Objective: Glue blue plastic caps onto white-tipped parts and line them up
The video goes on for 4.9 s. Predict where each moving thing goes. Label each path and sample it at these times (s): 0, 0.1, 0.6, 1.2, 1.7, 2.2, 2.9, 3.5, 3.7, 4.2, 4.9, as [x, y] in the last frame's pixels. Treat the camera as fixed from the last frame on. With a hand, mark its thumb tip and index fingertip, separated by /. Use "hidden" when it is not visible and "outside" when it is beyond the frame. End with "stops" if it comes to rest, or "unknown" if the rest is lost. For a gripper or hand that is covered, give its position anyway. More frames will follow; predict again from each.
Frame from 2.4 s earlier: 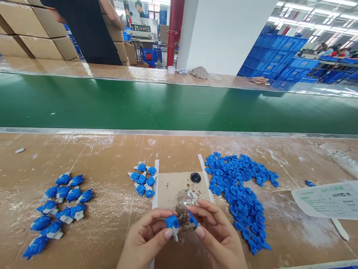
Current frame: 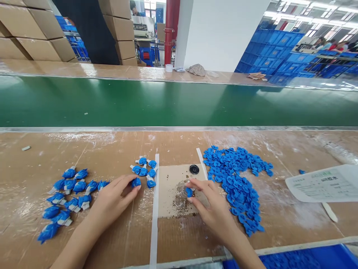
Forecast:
blue white-tipped part: [136, 182] [136, 182] [179, 216] [174, 212] [107, 182] [105, 191] stops
blue white-tipped part: [151, 183] [151, 183] [151, 183] [151, 183] [151, 183] [150, 187] [147, 196] [142, 198] [141, 199] [175, 206] [173, 211]
blue plastic cap: [189, 192] [188, 193] [191, 210] hidden hidden hidden hidden hidden hidden hidden hidden
blue plastic cap: hidden hidden hidden hidden hidden [212, 187] [209, 188] [207, 190] [189, 192] [191, 202] hidden
left hand: [137, 186]/[138, 178] [138, 187]/[136, 180] [179, 212]/[172, 193] [184, 215]/[175, 195] [120, 188]/[120, 181] [148, 189]/[152, 188] [145, 200]/[148, 196] [144, 205]/[144, 193] [143, 203]/[143, 194] [170, 206]/[166, 189] [183, 214]/[175, 196]
right hand: [193, 195]/[189, 180] [192, 196]/[187, 182] [195, 219]/[194, 193] [186, 226]/[178, 208] [211, 180]/[204, 181] [215, 188]/[210, 188] [218, 190]/[213, 190] [209, 193]/[207, 182] [194, 197]/[188, 182] [193, 208]/[195, 190] [183, 225]/[175, 209]

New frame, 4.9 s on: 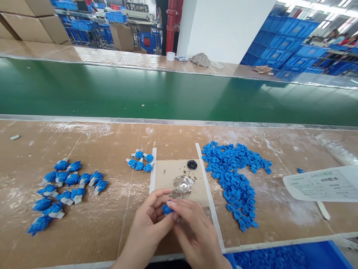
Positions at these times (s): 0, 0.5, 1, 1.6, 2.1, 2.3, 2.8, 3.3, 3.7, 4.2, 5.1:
blue white-tipped part: [167, 209] [109, 182] [104, 185] stops
blue white-tipped part: [148, 167] [148, 167] [149, 168] [145, 187] [137, 188] [136, 186] [144, 189] [164, 200] [173, 209] [169, 215] hidden
blue plastic cap: hidden hidden [210, 188] [211, 187] [211, 187] [209, 187] [205, 187] [183, 193] [182, 207] hidden hidden
left hand: [178, 212]/[171, 193] [114, 188]/[118, 184] [151, 170]/[148, 167] [144, 188]/[150, 185] [124, 188]/[138, 182] [136, 187]/[135, 180] [145, 193]/[146, 183] [166, 205]/[165, 195] [174, 213]/[168, 190] [176, 218]/[167, 194] [128, 171]/[137, 164]
right hand: [177, 222]/[170, 207] [216, 177]/[208, 176] [213, 192]/[208, 187] [206, 186]/[207, 185] [218, 188]/[209, 187] [218, 191]/[206, 188] [208, 192]/[201, 183] [189, 198]/[180, 185] [185, 216]/[188, 191] [178, 227]/[172, 211] [219, 204]/[212, 196]

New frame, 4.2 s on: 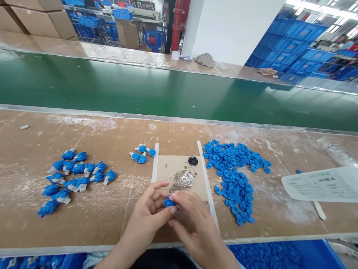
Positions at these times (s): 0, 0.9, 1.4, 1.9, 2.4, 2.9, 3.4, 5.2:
blue white-tipped part: [135, 156] [131, 157] [129, 157] [126, 153] [127, 156] [130, 161] [163, 195] hidden
blue plastic cap: hidden hidden [213, 193] [213, 195] [212, 194] [204, 186] [185, 184] hidden
left hand: [176, 206]/[168, 185] [131, 163]/[139, 157] [131, 161]/[132, 155] [128, 157]/[128, 150] [128, 160]/[129, 152] [131, 166]/[131, 157] [163, 197]/[164, 188] [138, 182]/[144, 179]
right hand: [177, 215]/[173, 199] [217, 198]/[211, 191] [218, 196]/[208, 190] [222, 200]/[217, 195] [214, 198]/[213, 194] [206, 192]/[205, 180] [188, 189]/[180, 179] unknown

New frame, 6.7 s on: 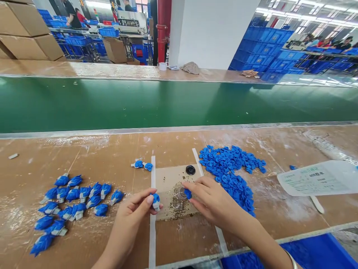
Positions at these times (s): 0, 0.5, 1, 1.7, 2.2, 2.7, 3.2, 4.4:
blue white-tipped part: [156, 200] [170, 213] [175, 220] [171, 216] [141, 213] [111, 210] stops
blue white-tipped part: [148, 166] [148, 166] [148, 166] [148, 166] [148, 166] [152, 173] [157, 183] [179, 223]
blue plastic cap: [188, 194] [185, 206] [182, 214] hidden hidden hidden hidden hidden
blue plastic cap: hidden hidden hidden hidden [202, 162] [196, 176] [189, 195] [187, 217]
left hand: [153, 196]/[156, 192] [166, 204]/[167, 196] [172, 209]/[169, 200] [178, 214]/[172, 202] [131, 206]/[137, 200] [146, 171]/[154, 168] [156, 186]/[162, 179] [180, 223]/[174, 200]
right hand: [194, 197]/[184, 186] [187, 211]/[186, 189] [185, 222]/[184, 198] [182, 225]/[177, 207] [205, 162]/[199, 164] [212, 180]/[203, 180] [194, 196]/[187, 181] [191, 225]/[192, 203]

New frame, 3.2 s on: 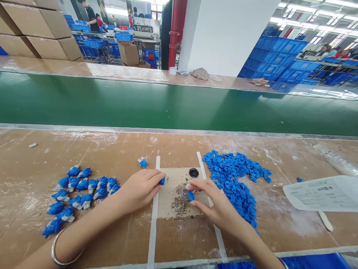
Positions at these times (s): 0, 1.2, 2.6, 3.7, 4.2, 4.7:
blue white-tipped part: [161, 181] [180, 219] hidden [120, 190] stops
blue white-tipped part: [143, 163] [143, 163] [143, 163] [165, 205] [178, 217] [173, 220]
blue plastic cap: [191, 196] [188, 215] hidden hidden hidden hidden
blue plastic cap: hidden hidden [211, 191] [186, 196] [188, 210] [179, 219]
left hand: [159, 184]/[166, 178] [182, 219]/[176, 198] [134, 175]/[140, 167] [166, 208]/[165, 195] [178, 218]/[174, 199] [177, 222]/[172, 204]
right hand: [196, 198]/[191, 182] [193, 223]/[194, 203] [212, 196]/[209, 194] [190, 202]/[185, 192] [193, 212]/[192, 196] [181, 226]/[183, 210]

